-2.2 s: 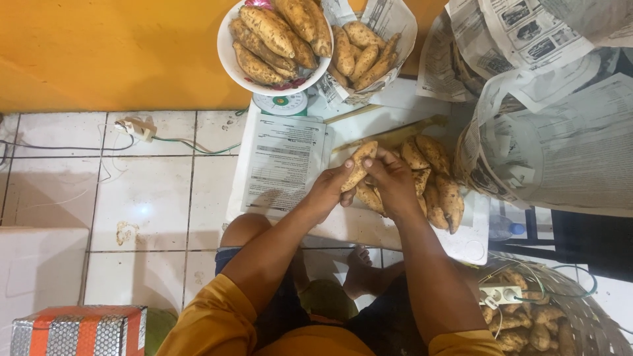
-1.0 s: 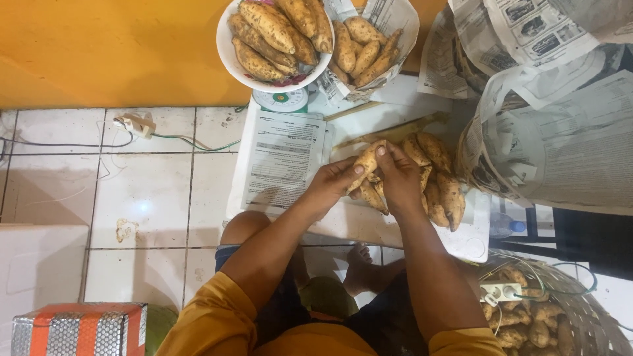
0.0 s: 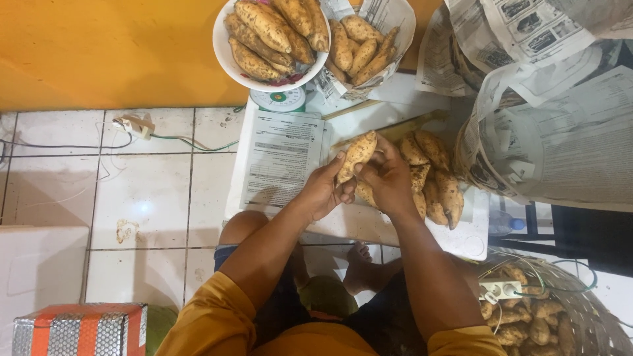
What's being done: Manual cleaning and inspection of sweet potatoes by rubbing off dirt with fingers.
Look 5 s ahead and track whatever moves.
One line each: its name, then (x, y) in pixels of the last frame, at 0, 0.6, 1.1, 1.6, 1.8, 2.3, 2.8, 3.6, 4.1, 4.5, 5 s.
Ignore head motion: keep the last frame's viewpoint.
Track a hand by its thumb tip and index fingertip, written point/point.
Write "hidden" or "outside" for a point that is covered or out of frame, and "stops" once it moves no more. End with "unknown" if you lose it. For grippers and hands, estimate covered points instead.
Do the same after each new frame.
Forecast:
left hand: (343, 148)/(354, 171) (363, 166)/(364, 168) (364, 173)/(351, 157) (350, 156)/(346, 153) (347, 156)/(344, 144) (344, 154)/(338, 138) (320, 142)/(332, 134) (338, 151)/(333, 136) (342, 155)/(333, 137) (345, 155)/(335, 135) (336, 148)/(337, 139)
right hand: (355, 166)/(370, 134) (385, 142)/(379, 139) (378, 146)/(375, 140) (376, 149)/(377, 137) (369, 152)/(373, 138) (360, 164)/(370, 142) (349, 170)/(361, 143) (353, 170)/(362, 145) stops

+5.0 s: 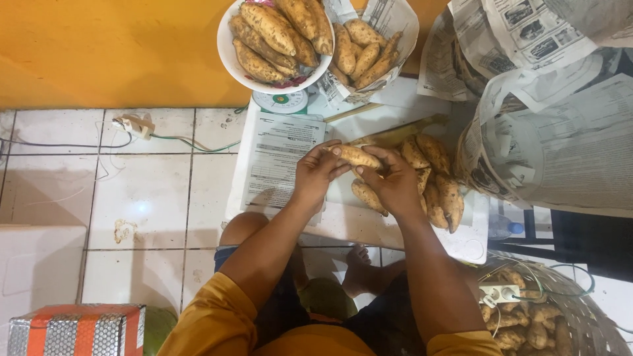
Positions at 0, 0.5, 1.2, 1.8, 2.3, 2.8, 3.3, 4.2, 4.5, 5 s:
tapered tan sweet potato: (356, 156) (355, 162) (292, 10) outside (285, 16) stops
short curved tan sweet potato: hidden hidden hidden hidden hidden (428, 148) (428, 146) (358, 155) (359, 159) (365, 161)
left hand: (338, 150)/(339, 141) (349, 156)/(349, 138) (362, 177)/(363, 158) (358, 177)/(361, 158) (357, 181)/(362, 166) (356, 202)/(356, 181) (356, 211)/(357, 188) (362, 166)/(346, 132) (356, 157)/(351, 141) (353, 154)/(355, 141)
right hand: (358, 170)/(367, 148) (350, 179)/(359, 157) (294, 27)/(301, 17) (268, 3)/outside (396, 140)/(397, 135) (416, 157)/(425, 142) (421, 151)/(429, 159) (372, 169)/(376, 146) (367, 170)/(373, 150) (368, 165)/(372, 149)

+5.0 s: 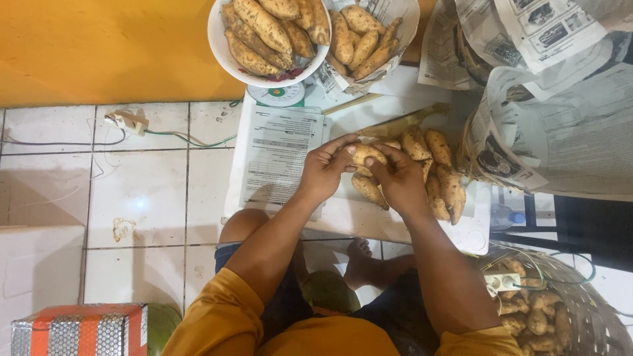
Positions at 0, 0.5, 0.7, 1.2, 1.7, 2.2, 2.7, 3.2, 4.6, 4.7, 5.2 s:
short curved tan sweet potato: (365, 155) (363, 155) (361, 155) (355, 153) (355, 155) (359, 160) (356, 154) (365, 157) (354, 181) (349, 183) (340, 152)
left hand: (352, 148)/(354, 135) (351, 148)/(352, 135) (342, 142)/(350, 133) (338, 139)/(343, 135) (343, 136)/(351, 134) (341, 139)/(347, 135) (353, 147)/(349, 136) (353, 146)/(357, 150) (364, 157)/(369, 175) (359, 158)/(362, 172) (329, 132)/(346, 155)
right hand: (368, 159)/(373, 142) (367, 162)/(369, 147) (373, 164)/(371, 144) (359, 171)/(367, 146) (361, 166)/(362, 143) (347, 170)/(372, 136) (349, 164)/(356, 146) (381, 150)/(380, 142) (368, 157)/(368, 134) (357, 164)/(357, 136) (368, 182)/(360, 184)

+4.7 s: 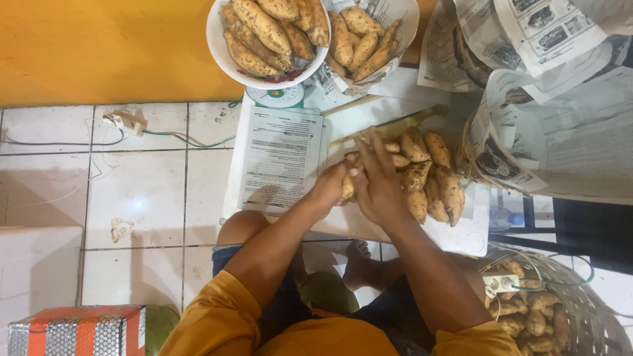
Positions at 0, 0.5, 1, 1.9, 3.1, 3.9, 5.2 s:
short curved tan sweet potato: (348, 185) (339, 154) (362, 164) (351, 152) stops
left hand: (359, 160)/(361, 174) (329, 134)/(346, 157) (357, 148)/(361, 168) (323, 138)/(334, 131) (354, 153)/(347, 131) (329, 135)/(343, 134) (350, 146)/(351, 132)
right hand: (357, 166)/(356, 138) (367, 184)/(360, 186) (357, 162)/(373, 138) (353, 163)/(362, 149) (354, 162)/(357, 153) (348, 172)/(359, 152) (367, 159)/(360, 167)

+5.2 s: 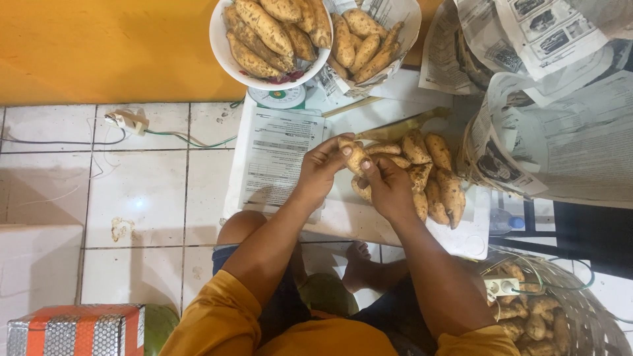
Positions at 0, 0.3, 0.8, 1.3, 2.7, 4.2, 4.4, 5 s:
short curved tan sweet potato: (355, 157) (354, 157) (350, 153) (352, 154) (361, 172) (363, 172) (366, 164) (374, 158)
left hand: (351, 148)/(352, 134) (344, 143)/(343, 134) (348, 143)/(348, 140) (352, 149)/(345, 136) (363, 157)/(369, 161) (359, 156)/(362, 158) (346, 148)/(348, 154) (358, 157)/(363, 157)
right hand: (368, 161)/(361, 169) (349, 172)/(362, 150) (360, 168)/(360, 147) (355, 169)/(362, 152) (373, 153)/(370, 151) (347, 180)/(365, 142) (356, 176)/(367, 149) (399, 139)/(385, 143)

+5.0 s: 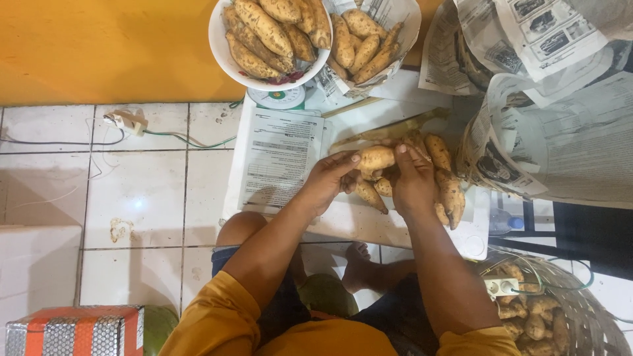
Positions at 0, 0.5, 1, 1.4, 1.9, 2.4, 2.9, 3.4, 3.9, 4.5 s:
short curved tan sweet potato: (374, 158) (374, 156) (377, 159) (390, 160) (418, 168) (398, 181) (318, 162) (221, 53) (215, 41) (219, 49)
left hand: (358, 157)/(363, 157) (356, 154)/(363, 157) (368, 163)/(374, 162) (383, 192)/(378, 198) (351, 186)/(346, 170) (350, 239)/(333, 182) (347, 241)/(331, 180) (347, 237)/(330, 182) (346, 238)/(330, 184) (336, 233)/(330, 186)
right hand: (399, 140)/(385, 143) (377, 157)/(381, 141) (369, 160)/(375, 151) (388, 147)/(398, 145) (398, 157)/(410, 162) (395, 180)/(392, 166) (312, 172)/(320, 138) (238, 85)/(220, 47) (225, 76)/(209, 32) (228, 120)/(216, 83)

